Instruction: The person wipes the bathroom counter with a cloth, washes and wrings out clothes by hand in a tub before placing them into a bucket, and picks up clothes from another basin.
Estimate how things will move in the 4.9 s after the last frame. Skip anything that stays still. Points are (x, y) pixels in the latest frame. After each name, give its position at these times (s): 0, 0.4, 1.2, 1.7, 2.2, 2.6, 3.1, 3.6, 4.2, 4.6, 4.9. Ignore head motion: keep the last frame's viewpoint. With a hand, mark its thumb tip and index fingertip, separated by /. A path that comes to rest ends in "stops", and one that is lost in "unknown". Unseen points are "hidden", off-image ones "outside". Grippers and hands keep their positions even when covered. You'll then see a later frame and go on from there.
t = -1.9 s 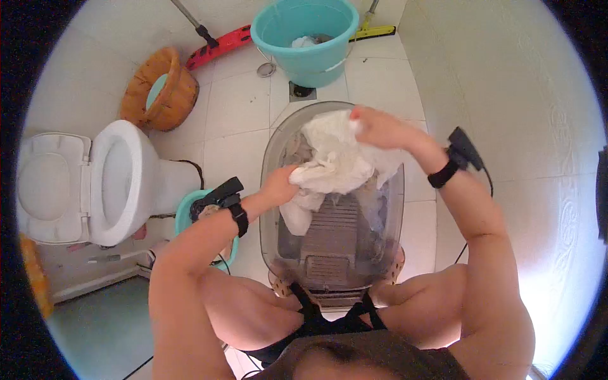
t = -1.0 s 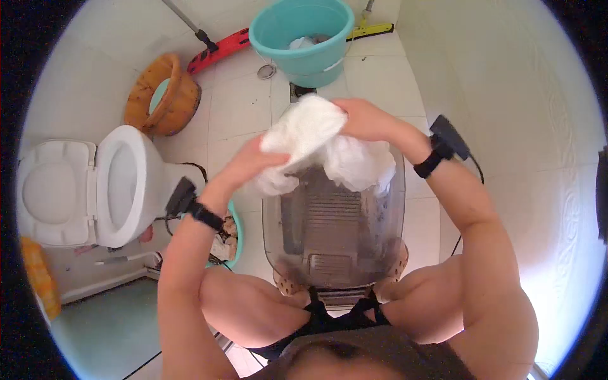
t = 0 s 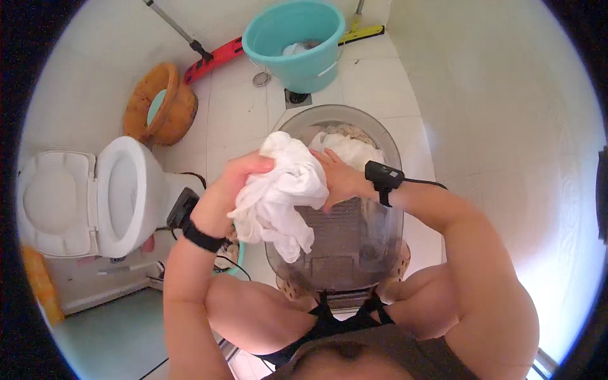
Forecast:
white garment: (285, 185) (317, 147) (328, 176) (310, 152) (310, 145) (329, 161) (327, 159) (287, 143) (341, 128) (341, 149) (340, 162)
left hand: (262, 156)/(294, 153) (289, 168)/(291, 159) (326, 164)/(321, 151) (286, 119)/(290, 115) (286, 135)/(280, 132) (329, 159)/(322, 136) (329, 151)/(320, 132) (287, 122)/(316, 107) (284, 131)/(315, 110) (270, 156)/(328, 124) (336, 159)/(330, 146)
right hand: (326, 203)/(303, 161) (326, 113)/(314, 99) (337, 163)/(334, 156) (312, 136)/(298, 118) (331, 130)/(315, 109) (338, 161)/(331, 141) (329, 143)/(325, 139) (309, 163)/(272, 136) (363, 61)/(361, 58) (342, 99)/(322, 106) (312, 127)/(321, 111)

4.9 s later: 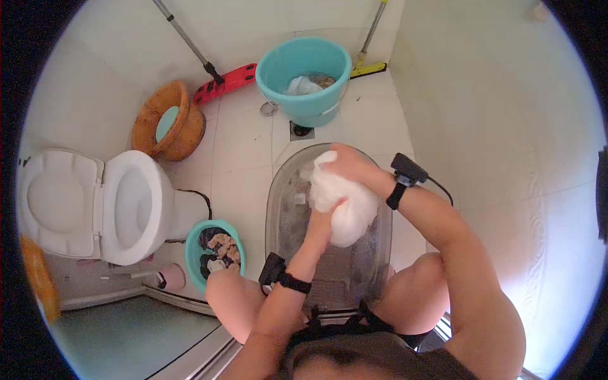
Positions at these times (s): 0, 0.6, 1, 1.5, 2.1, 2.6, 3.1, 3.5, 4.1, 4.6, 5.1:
white garment: (342, 198) (331, 195) (324, 179) (312, 167) (346, 213) (328, 228) (324, 166) (287, 53) (305, 81) stops
grey-beige cloth: hidden hidden hidden hidden hidden hidden hidden hidden hidden (319, 186) (302, 204)
beige lace garment: (360, 207) (360, 207) (360, 207) (360, 207) hidden hidden hidden hidden hidden (349, 186) (341, 209)
left hand: (340, 196)/(334, 183) (305, 192)/(326, 183) (288, 180)/(319, 167) (324, 164)/(308, 138) (357, 224)/(363, 205) (361, 248)/(359, 244) (274, 137)/(281, 130) (269, 133)/(274, 138) (305, 212)/(307, 192) (313, 208)/(311, 202) (305, 212)/(309, 208)
right hand: (321, 166)/(327, 151) (324, 146)/(313, 148) (318, 166)/(318, 139) (349, 128)/(333, 131) (323, 180)/(315, 185) (318, 217)/(319, 213) (324, 126)/(334, 138) (260, 14)/outside (351, 204)/(347, 180) (365, 190)/(357, 180) (329, 189)/(315, 176)

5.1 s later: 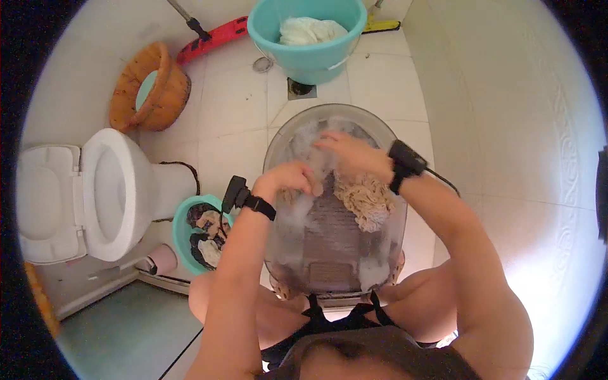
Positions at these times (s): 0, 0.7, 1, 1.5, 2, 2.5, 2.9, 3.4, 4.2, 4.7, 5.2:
grey-beige cloth: (302, 180) (320, 171) (324, 162) (306, 145) (318, 169) (316, 161) (315, 164) (324, 180) (335, 170) (329, 138) (366, 171)
left hand: (306, 191)/(310, 185) (309, 175)/(302, 160) (306, 177)/(303, 161) (293, 131)/(317, 130) (307, 138)/(320, 140) (314, 150)/(310, 141) (314, 181)/(313, 163) (298, 131)/(333, 137) (331, 146)/(345, 149) (297, 123)/(325, 116) (377, 187)/(368, 186)
right hand: (337, 164)/(320, 148) (328, 162)/(330, 151) (333, 135)/(335, 130) (293, 142)/(289, 124) (311, 153)/(317, 140) (326, 163)/(317, 136) (343, 159)/(332, 141) (338, 193)/(303, 182) (336, 135)/(322, 136) (344, 107)/(341, 101) (336, 145)/(325, 155)

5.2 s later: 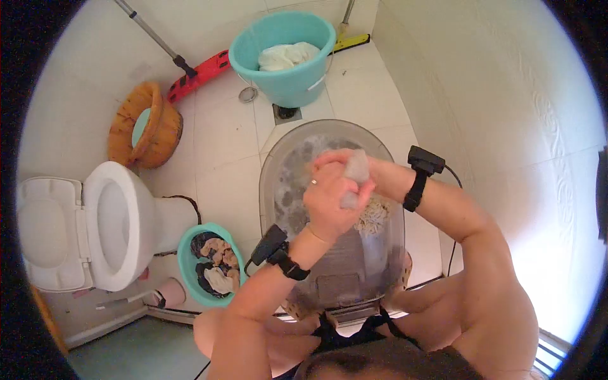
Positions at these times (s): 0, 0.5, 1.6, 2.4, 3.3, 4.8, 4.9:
grey-beige cloth: (354, 174) (348, 232) (280, 58) stops
beige lace garment: (371, 216) (371, 216) (343, 191) (328, 179) (318, 170) (316, 179) (309, 175)
left hand: (364, 181)/(354, 180) (379, 250)/(383, 244) (316, 196)/(307, 176) (310, 197)/(304, 192) (286, 154)/(309, 154) (293, 172)/(285, 169) (286, 159)/(292, 164)
right hand: (322, 153)/(313, 163) (326, 232)/(334, 229) (355, 211)/(345, 182) (339, 154)/(327, 147) (295, 184)/(296, 160) (330, 166)/(334, 147) (321, 181)/(325, 161)

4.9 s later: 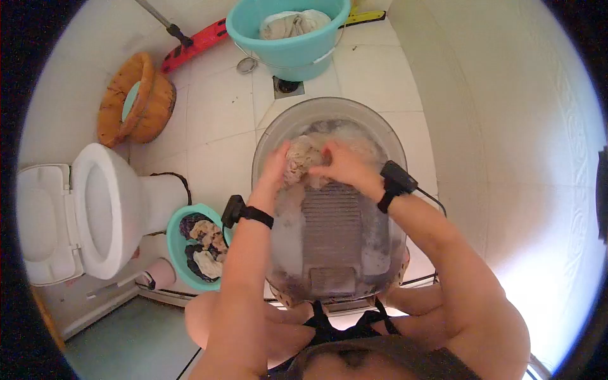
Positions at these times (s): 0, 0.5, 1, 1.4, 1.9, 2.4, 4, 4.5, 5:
beige lace garment: (309, 160) (323, 143) (321, 162) (322, 163) (330, 102) (339, 157) hidden (296, 170) (296, 170)
left hand: (284, 138)/(291, 143) (278, 141)/(272, 118) (286, 139)/(277, 133) (291, 152)/(285, 144) (172, 103)/(179, 76) (323, 169)/(302, 175) unknown
right hand: (321, 166)/(327, 144) (361, 86)/(362, 95) (356, 151)/(359, 128) (358, 157)/(359, 136) (435, 64)/(424, 32) (335, 132)/(329, 113) unknown

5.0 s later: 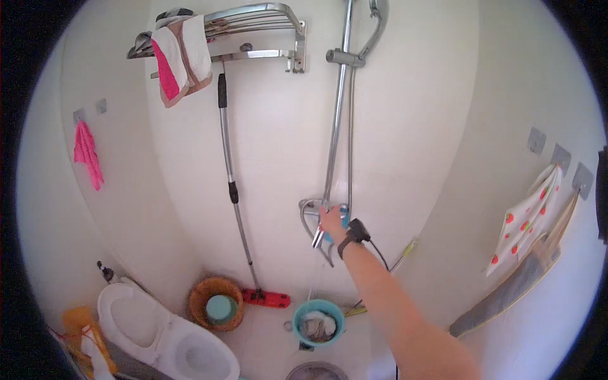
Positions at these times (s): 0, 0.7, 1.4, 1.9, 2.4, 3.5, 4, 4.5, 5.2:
left hand: (276, 357)/(276, 352) (339, 215)/(335, 209) (294, 269)/(293, 262) unknown

